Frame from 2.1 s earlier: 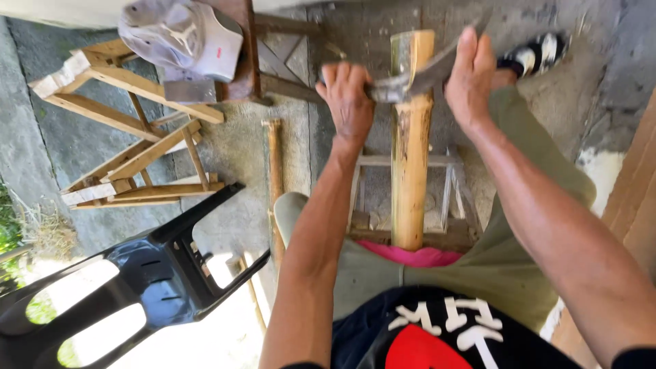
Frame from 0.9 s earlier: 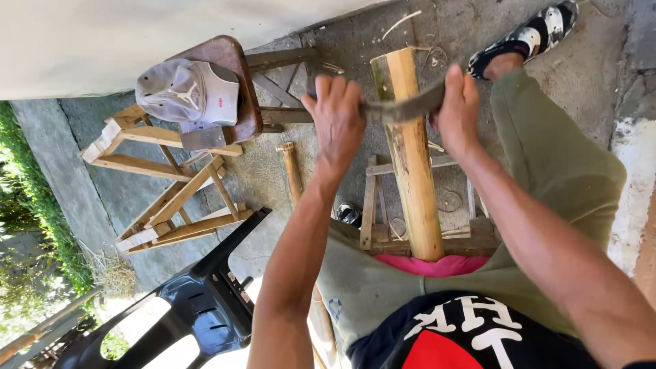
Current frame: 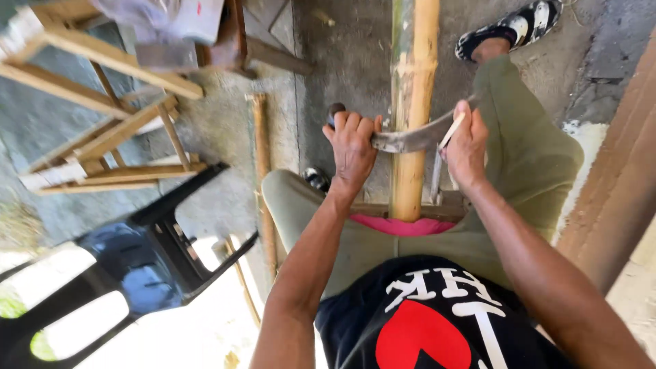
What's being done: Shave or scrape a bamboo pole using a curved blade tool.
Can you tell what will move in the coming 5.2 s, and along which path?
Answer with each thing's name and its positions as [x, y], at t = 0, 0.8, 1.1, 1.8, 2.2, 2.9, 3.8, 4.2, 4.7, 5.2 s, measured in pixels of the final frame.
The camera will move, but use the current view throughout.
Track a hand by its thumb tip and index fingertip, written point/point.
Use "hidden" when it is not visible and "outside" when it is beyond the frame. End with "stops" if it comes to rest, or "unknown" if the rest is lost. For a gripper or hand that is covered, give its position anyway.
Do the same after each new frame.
curved machete knife: [405, 141] [406, 62] [409, 143] [405, 112] [410, 125] [396, 46] [399, 70] [399, 64] [405, 73] outside
left hand: [379, 115]/[370, 127] [365, 41]/[367, 48] [376, 118]/[368, 129] [368, 94]/[364, 105] [373, 112]/[368, 123] [361, 39]/[360, 49] [355, 53]/[355, 64] [355, 53]/[355, 59] [355, 59]/[357, 53] [357, 9]/[362, 9]
right hand: [464, 102]/[454, 119] [473, 8]/[465, 34] [460, 103]/[455, 117] [453, 69]/[449, 82] [458, 81]/[452, 98] outside/[454, 13] [461, 7]/[449, 24] outside/[452, 21] outside/[451, 20] outside

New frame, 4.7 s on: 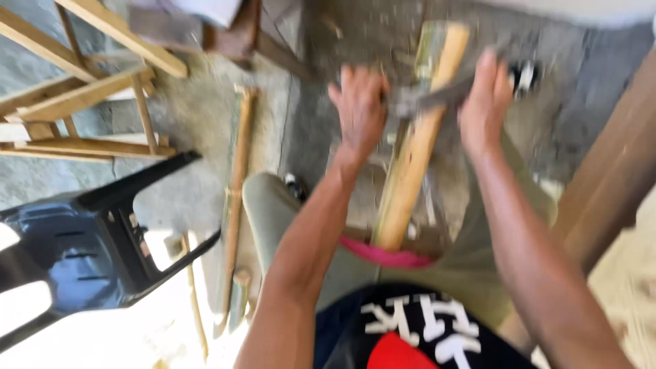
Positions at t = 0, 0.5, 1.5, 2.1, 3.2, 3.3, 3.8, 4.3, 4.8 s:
curved machete knife: [422, 103] [435, 28] [430, 7] [374, 118] [406, 185] [415, 158] [413, 187] [429, 130] [445, 49]
thick, partly shaved bamboo pole: [415, 138] [415, 138] [415, 138] [430, 137] [422, 146] stops
left hand: [377, 77]/[382, 73] [387, 27]/[392, 29] outside [399, 138]/[400, 146] [390, 156]/[375, 165] [400, 128]/[383, 139] [397, 152]/[388, 164] [410, 95]/[403, 108] [424, 15]/[424, 25]
right hand: [492, 44]/[475, 63] outside/[505, 23] outside [431, 102]/[442, 82] [468, 164]/[444, 180] [481, 133]/[459, 154] [479, 162]/[453, 169] [495, 112]/[474, 126] [510, 72]/[485, 84]

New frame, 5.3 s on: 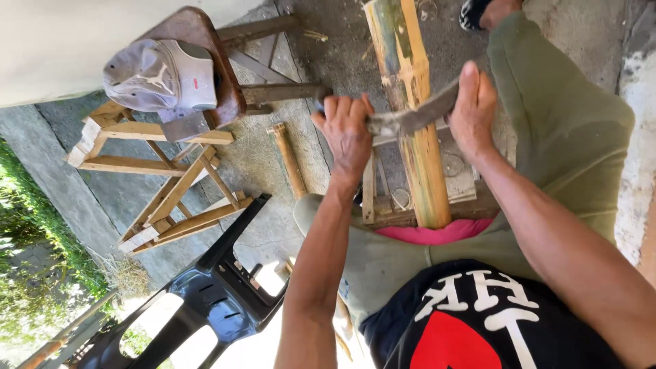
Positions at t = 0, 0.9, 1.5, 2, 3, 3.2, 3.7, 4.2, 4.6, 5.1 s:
curved machete knife: [402, 123] [399, 113] [391, 105] [397, 80] [404, 122] [384, 55] [410, 148] [406, 79] [400, 85] [396, 80]
left hand: [370, 97]/[365, 115] [366, 88]/[361, 105] [354, 80]/[353, 96] [368, 63]/[364, 84] [376, 98]/[371, 113] [356, 42]/[355, 47] [384, 127]/[377, 143] [374, 65]/[374, 71] [360, 68]/[366, 76] [364, 72]/[363, 81]
right hand: [470, 69]/[455, 91] [470, 56]/[456, 81] [459, 35]/[448, 64] [474, 25]/[456, 52] [476, 67]/[461, 94] outside/[462, 21] [479, 96]/[465, 121] [483, 24]/[467, 52] [480, 18]/[464, 46] [475, 11]/[463, 43]

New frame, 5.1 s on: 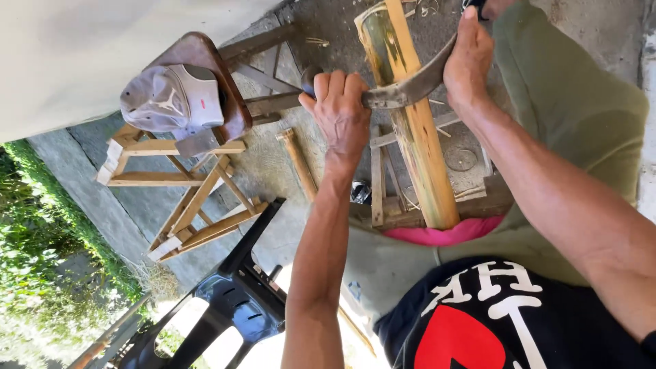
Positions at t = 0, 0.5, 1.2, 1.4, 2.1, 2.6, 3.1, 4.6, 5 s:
curved machete knife: [396, 95] [403, 124] [366, 15] [396, 94] [393, 93] [394, 102] [397, 105] [388, 72] [382, 45]
left hand: [361, 91]/[360, 100] [359, 103]/[364, 105] [331, 16]/[336, 31] [356, 75]/[356, 86] [350, 76]/[349, 93] [350, 87]/[349, 103] [353, 90]/[352, 107] [345, 69]/[347, 86] [342, 54]/[345, 73]
right hand: [473, 23]/[464, 54] [471, 29]/[454, 48] outside/[449, 7] [470, 14]/[453, 36] outside/[459, 30] outside/[461, 32] outside/[462, 33] outside outside

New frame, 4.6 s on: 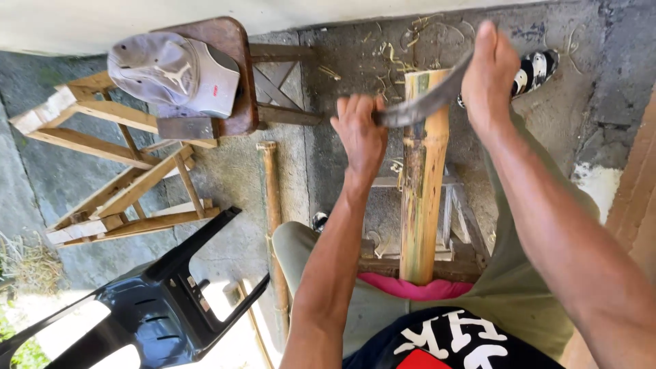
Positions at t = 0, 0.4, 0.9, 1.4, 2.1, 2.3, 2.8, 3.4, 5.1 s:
curved machete knife: [415, 110] [415, 85] [410, 88] [406, 69] [421, 128] [417, 92] [362, 152] [403, 207] [365, 201]
thick, partly shaved bamboo pole: [422, 178] [422, 178] [422, 178] [422, 178] [422, 178] [422, 178] [432, 168] [440, 174] [426, 162]
left hand: [381, 95]/[377, 110] [379, 80]/[375, 98] [375, 80]/[372, 97] [368, 60]/[367, 77] [381, 101]/[376, 115] [379, 72]/[378, 82] [373, 183]/[372, 188] [416, 228]/[420, 227] [377, 213]/[377, 217]
right hand: [491, 23]/[481, 47] outside/[490, 27] outside/[471, 23] outside/[468, 16] [496, 63]/[481, 84] [505, 36]/[487, 61] [400, 189]/[446, 159] [415, 193]/[451, 171] unknown

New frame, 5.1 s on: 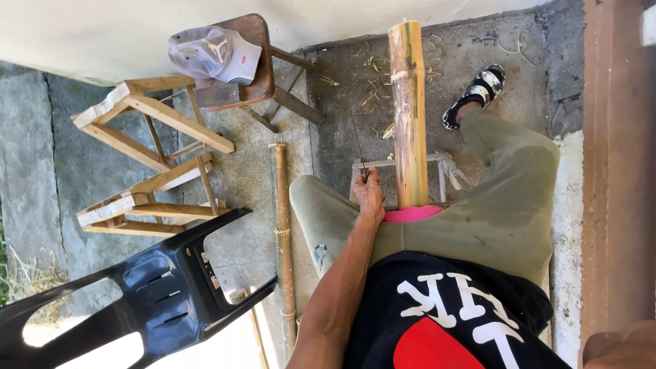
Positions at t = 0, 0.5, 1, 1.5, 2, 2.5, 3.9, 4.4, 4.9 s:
curved machete knife: [362, 160] [351, 165] [337, 166] [381, 128] [396, 156] [394, 113] [397, 94] [401, 148] [400, 143]
left hand: [372, 167]/[373, 176] [361, 171]/[365, 181] [348, 167]/[352, 177] [358, 136]/[352, 146] [375, 135]/[368, 142] [374, 93]/[368, 103] [375, 69]/[374, 77] [381, 128]/[378, 131] [381, 117]/[376, 125]

